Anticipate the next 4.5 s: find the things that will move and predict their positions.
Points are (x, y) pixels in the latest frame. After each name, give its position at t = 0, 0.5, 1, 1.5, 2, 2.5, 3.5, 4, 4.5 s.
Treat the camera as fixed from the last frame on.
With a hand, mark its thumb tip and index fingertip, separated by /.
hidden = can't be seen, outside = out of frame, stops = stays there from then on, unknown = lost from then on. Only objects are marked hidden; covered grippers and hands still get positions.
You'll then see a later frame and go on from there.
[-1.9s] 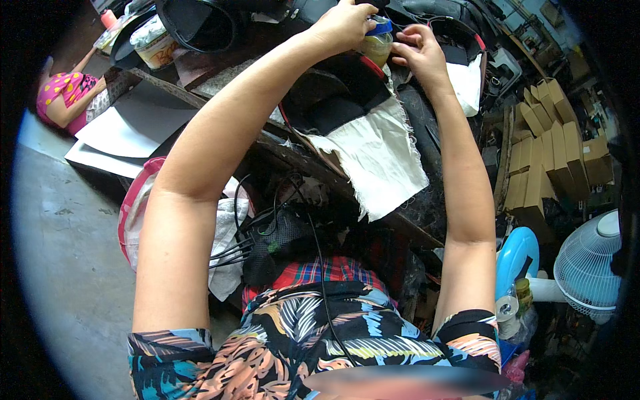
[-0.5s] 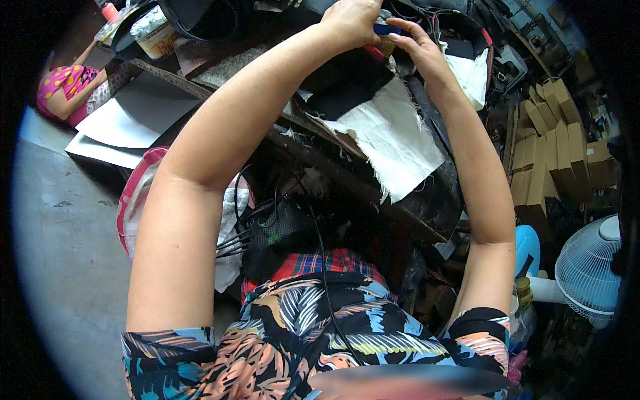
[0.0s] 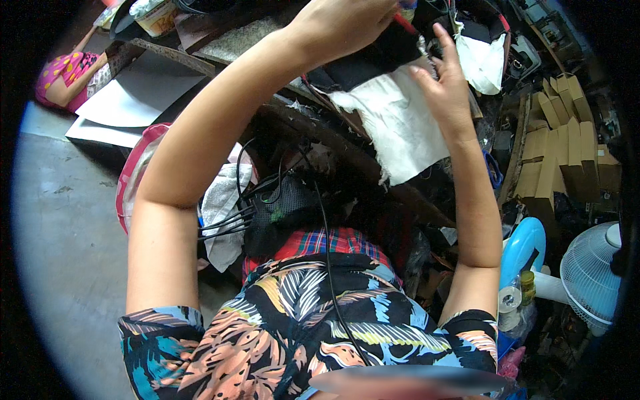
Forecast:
black shoe upper with white lining: (375, 75) (377, 72) (374, 75) (374, 76) (372, 74) (371, 74) (448, 91) (473, 68) (473, 68)
black shoe upper with white lining: (480, 40) (480, 40) (480, 40) (480, 40) (480, 40) (480, 40) (496, 32) (514, 44) (337, 65)
left hand: (388, 18)/outside (335, 82)/(336, 73) (334, 111)/(348, 83) (339, 136)/(358, 88) (331, 144)/(353, 105) (286, 55)/(272, 36) (387, 60)/(394, 42) outside (277, 4)/outside
right hand: (410, 68)/(431, 29) (424, 61)/(439, 27) (424, 66)/(436, 33) (422, 67)/(435, 35) (419, 68)/(436, 34) (415, 62)/(424, 43) (521, 54)/(541, 44) (545, 70)/(581, 56) (390, 69)/(394, 40)

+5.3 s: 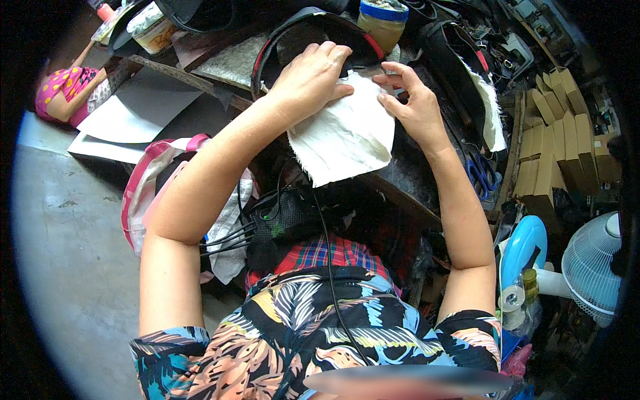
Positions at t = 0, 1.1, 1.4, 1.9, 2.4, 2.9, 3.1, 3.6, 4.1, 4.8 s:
black shoe upper with white lining: (330, 85) (338, 76) (337, 74) (342, 75) (341, 75) (338, 77) (335, 78) (332, 84) (330, 87) (346, 95)
left hand: (346, 88)/(348, 43) (357, 53)/(358, 47) (355, 51)/(359, 47) (357, 52)/(361, 47) (357, 59)/(361, 52) (349, 69)/(356, 63) (353, 71)/(357, 69) (348, 79)/(356, 66) (353, 89)/(361, 75) (388, 152)/(399, 116)
right hand: (381, 96)/(383, 65) (376, 71)/(377, 58) (369, 62)/(378, 56) (374, 63)/(377, 61) (376, 68)/(385, 65) (374, 65)/(393, 55) (374, 65)/(392, 54) (381, 74)/(373, 37) (379, 78)/(369, 46) (384, 78)/(400, 35)

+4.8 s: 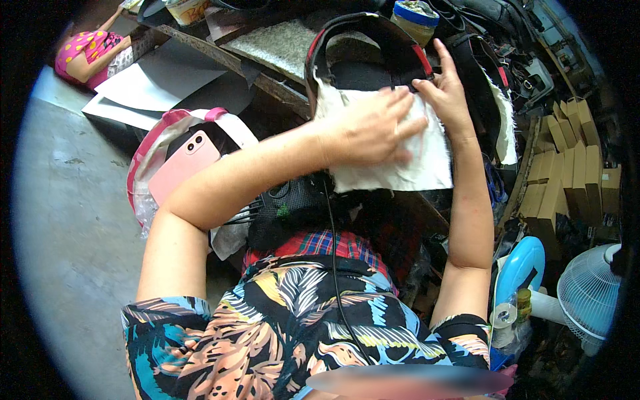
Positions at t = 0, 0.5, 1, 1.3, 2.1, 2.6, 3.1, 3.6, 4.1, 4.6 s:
black shoe upper with white lining: (372, 92) (422, 79) (422, 69) (420, 77) (414, 74) (418, 77) (415, 78) (418, 82) stops
left hand: (406, 153)/(422, 120) (373, 73)/(386, 51) (381, 88)/(382, 70) (398, 95)/(385, 73) (379, 80)/(374, 70) (391, 81)/(385, 71) (385, 69)/(381, 68) (390, 73)/(384, 68) (393, 77)/(386, 68) (392, 85)/(389, 75)
right hand: (411, 82)/(432, 43) (454, 51)/(450, 6) (410, 111)/(398, 96) (418, 108)/(409, 98) (403, 102)/(404, 96) (394, 111)/(395, 102) (391, 113)/(390, 103) (379, 126)/(372, 102) (391, 120)/(387, 107) (398, 116)/(398, 104)

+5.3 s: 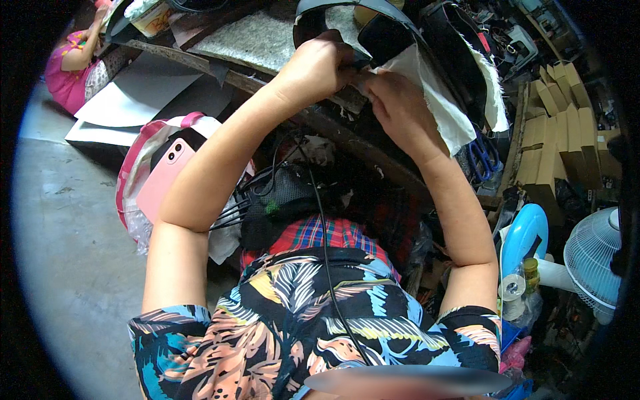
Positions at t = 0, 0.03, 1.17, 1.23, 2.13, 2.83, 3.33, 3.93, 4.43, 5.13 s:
black shoe upper with white lining: (468, 57) (468, 57) (468, 57) (468, 57) (468, 57) (468, 57) (468, 57) (469, 54) (521, 37) (476, 23)
black shoe upper with white lining: (388, 60) (388, 60) (395, 60) (397, 59) (399, 56) (402, 57) (386, 72) (380, 60) stops
left hand: (352, 71)/(349, 61) (353, 71)/(350, 61) (336, 96)/(354, 86) (336, 97)/(352, 88) (353, 100)/(365, 90) (341, 107)/(362, 93) (326, 101)/(340, 92) (317, 91)/(329, 81) (305, 92)/(321, 82) (311, 87)/(322, 80)
right hand: (370, 96)/(369, 84) (370, 96)/(367, 86) (404, 71)/(403, 54) (406, 70)/(403, 54) (396, 70)/(391, 60) (394, 85)/(386, 66) (401, 140)/(391, 122) (467, 96)/(495, 67) (527, 64)/(540, 63) (455, 66)/(464, 61)

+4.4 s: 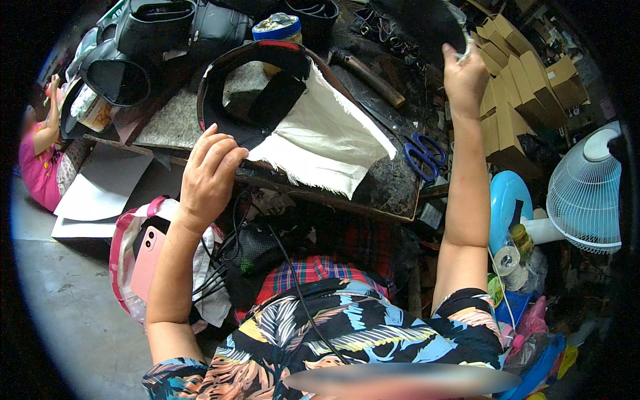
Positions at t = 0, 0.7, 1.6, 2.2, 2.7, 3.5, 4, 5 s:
black shoe upper with white lining: (425, 18) (379, 25) stops
black shoe upper with white lining: (290, 112) (290, 111) (283, 113) (283, 105) (258, 112) (280, 104) (268, 112) (265, 121)
wooden-handled hammer: (368, 76) (369, 65) (313, 103) (312, 118) (326, 81) (331, 57) (328, 78) (348, 49)
left hand: (235, 162)/(243, 150) (238, 156)/(244, 147) (253, 164)/(258, 153) (252, 151)/(262, 132) (196, 119)/(203, 112) (271, 113)/(279, 88) (223, 145)/(238, 139) (215, 137)/(229, 133)
right hand: (442, 43)/(455, 35) (374, 75)/(382, 66) (324, 133)/(319, 97) (333, 144)/(329, 111) (346, 105)/(346, 79) (346, 89)/(344, 58) (348, 93)/(344, 67) (359, 98)/(357, 63)

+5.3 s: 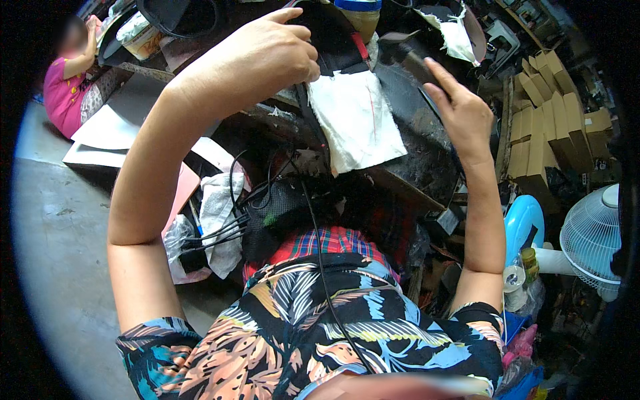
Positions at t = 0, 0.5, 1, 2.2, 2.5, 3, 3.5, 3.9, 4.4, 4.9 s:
black shoe upper with white lining: (340, 77) (336, 73) (339, 73) (352, 91) (401, 77) (331, 112) (325, 98) (329, 110) (343, 120) (347, 127)
wooden-handled hammer: (415, 64) (432, 66) hidden (446, 89) stops
blue-handled scissors: (438, 115) (438, 115) (438, 115) (438, 115) (438, 115) (438, 115) (468, 148) (471, 182) (478, 186) (484, 182)
left hand: (286, 72)/(295, 77) (284, 92)/(291, 90) (303, 112)/(322, 97) (288, 95)/(324, 68) (347, 82)/(367, 49) (304, 78)/(312, 61) (287, 63)/(295, 37) (268, 66)/(277, 39) (283, 72)/(295, 42) (295, 78)/(309, 46)
right hand: (428, 85)/(430, 60) (441, 89)/(445, 68) (406, 78)/(394, 54) (415, 191)/(410, 103) (477, 70)/(476, 55) (447, 103)/(449, 103) (460, 160)/(465, 147) (425, 191)/(441, 167) (432, 204)/(439, 188) (438, 209)/(443, 187)

